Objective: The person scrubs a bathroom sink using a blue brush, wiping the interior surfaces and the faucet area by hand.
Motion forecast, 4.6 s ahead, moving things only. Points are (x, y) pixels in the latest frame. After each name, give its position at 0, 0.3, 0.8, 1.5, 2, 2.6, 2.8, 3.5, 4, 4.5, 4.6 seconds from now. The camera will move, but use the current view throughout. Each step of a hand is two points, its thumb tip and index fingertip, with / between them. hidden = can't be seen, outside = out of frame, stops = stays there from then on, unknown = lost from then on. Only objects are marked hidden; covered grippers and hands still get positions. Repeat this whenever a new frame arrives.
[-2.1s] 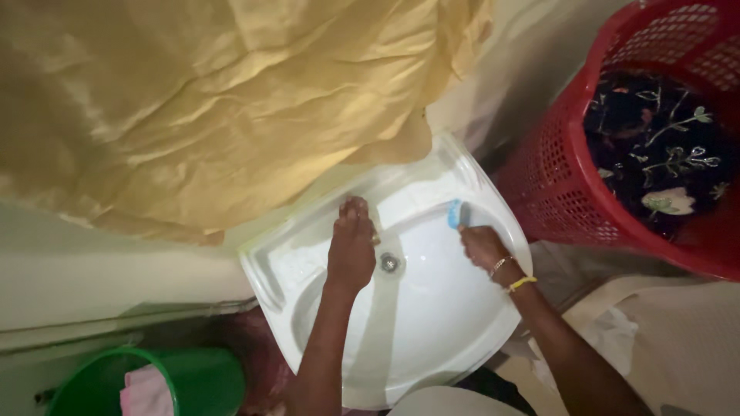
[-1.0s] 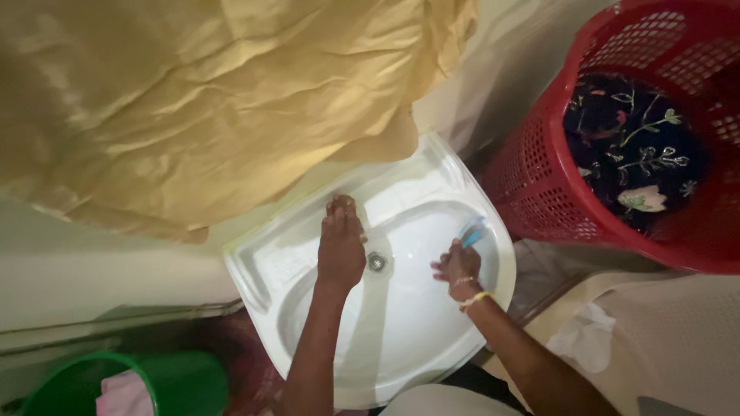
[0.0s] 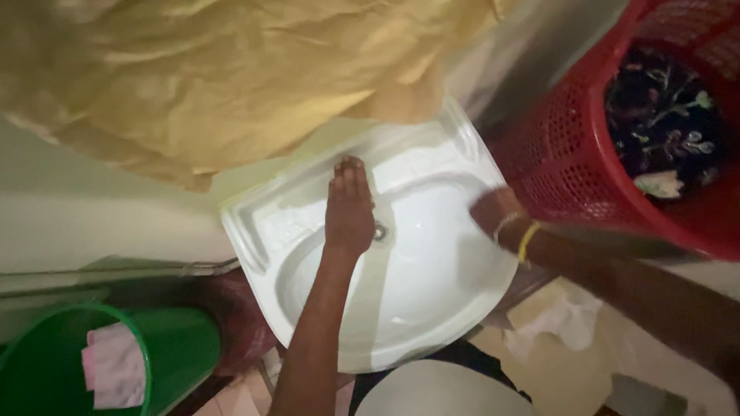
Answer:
blue scrubbing brush: (414, 270) (397, 288) (431, 290) (433, 214) (435, 241) (434, 206) (383, 290) (368, 220) (367, 210) (357, 214) (356, 215)
right hand: (486, 213)/(488, 217) (408, 295)/(406, 289) (422, 294)/(441, 287) (444, 225)/(447, 233) (441, 246)/(433, 246) (439, 223)/(440, 229) (408, 283)/(405, 284) (377, 218)/(381, 221) (364, 222)/(373, 223) (360, 225)/(371, 226) (366, 220)/(375, 222)

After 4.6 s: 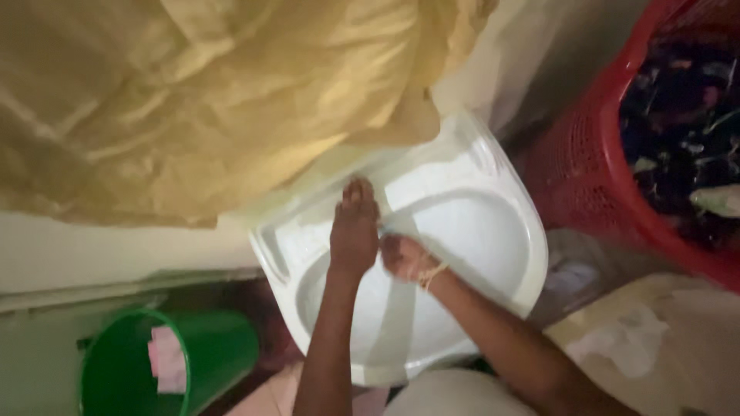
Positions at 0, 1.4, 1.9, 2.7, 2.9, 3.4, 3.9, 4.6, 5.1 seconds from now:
blue scrubbing brush: (383, 232) (442, 202) (490, 201) (469, 204) (416, 223) (454, 207) (438, 215) (406, 220) (464, 193)
right hand: (392, 237)/(402, 240) (440, 209)/(441, 215) (482, 200)/(485, 204) (464, 206)/(457, 216) (419, 224)/(416, 232) (434, 210)/(432, 221) (419, 220)/(420, 229) (409, 223)/(416, 234) (464, 198)/(469, 207)

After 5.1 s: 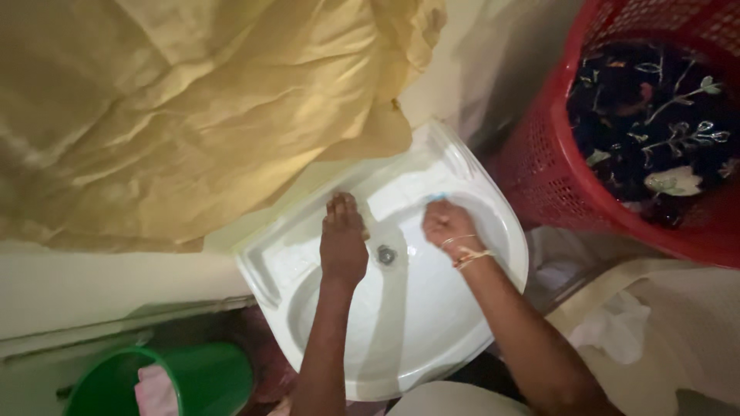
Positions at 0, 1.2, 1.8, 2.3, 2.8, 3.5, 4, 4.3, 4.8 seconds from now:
blue scrubbing brush: (438, 198) (398, 201) (417, 161) (401, 202) (461, 224) (480, 208) (419, 225) (456, 213) (448, 208)
right hand: (439, 203)/(445, 211) (422, 213)/(423, 215) (431, 174)/(435, 179) (420, 219)/(424, 223) (459, 238)/(454, 251) (482, 227)/(493, 237) (420, 242)/(424, 247) (449, 224)/(444, 231) (425, 221)/(430, 227)

